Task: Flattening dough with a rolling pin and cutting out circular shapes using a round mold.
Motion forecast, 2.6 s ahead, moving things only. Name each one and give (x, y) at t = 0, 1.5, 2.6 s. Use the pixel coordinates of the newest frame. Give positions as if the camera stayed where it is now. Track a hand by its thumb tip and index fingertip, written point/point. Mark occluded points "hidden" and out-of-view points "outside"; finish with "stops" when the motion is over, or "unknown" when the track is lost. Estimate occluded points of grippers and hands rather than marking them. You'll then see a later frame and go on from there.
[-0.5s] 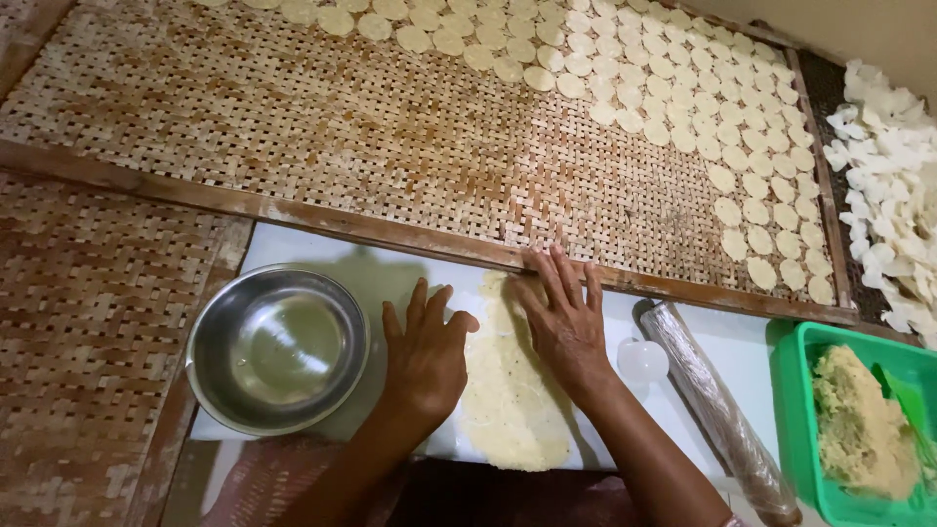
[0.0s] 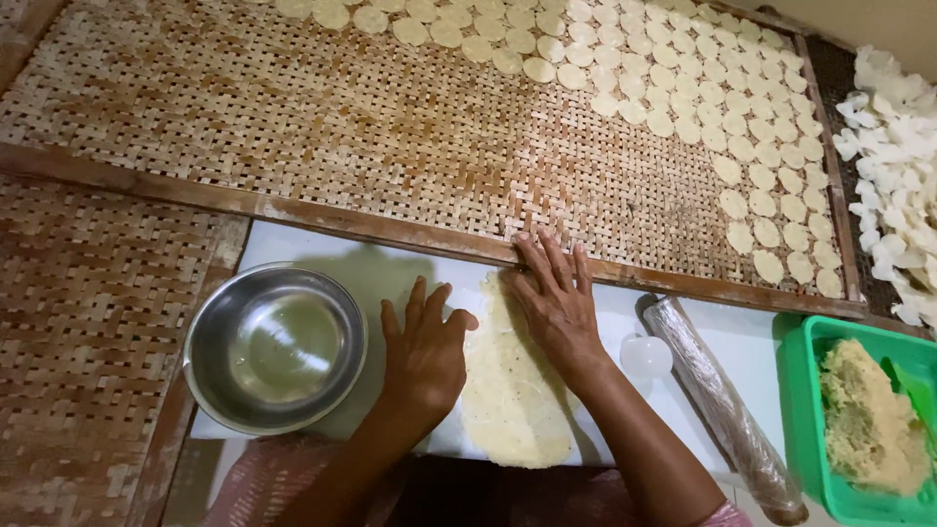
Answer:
strip of pale dough trimmings: hidden (632, 309) (605, 324)
left hand: (451, 347)/(469, 328) (460, 342)/(473, 325) (433, 341)/(459, 309)
right hand: (514, 292)/(510, 281) (665, 309)/(671, 280) (659, 318)/(636, 292)

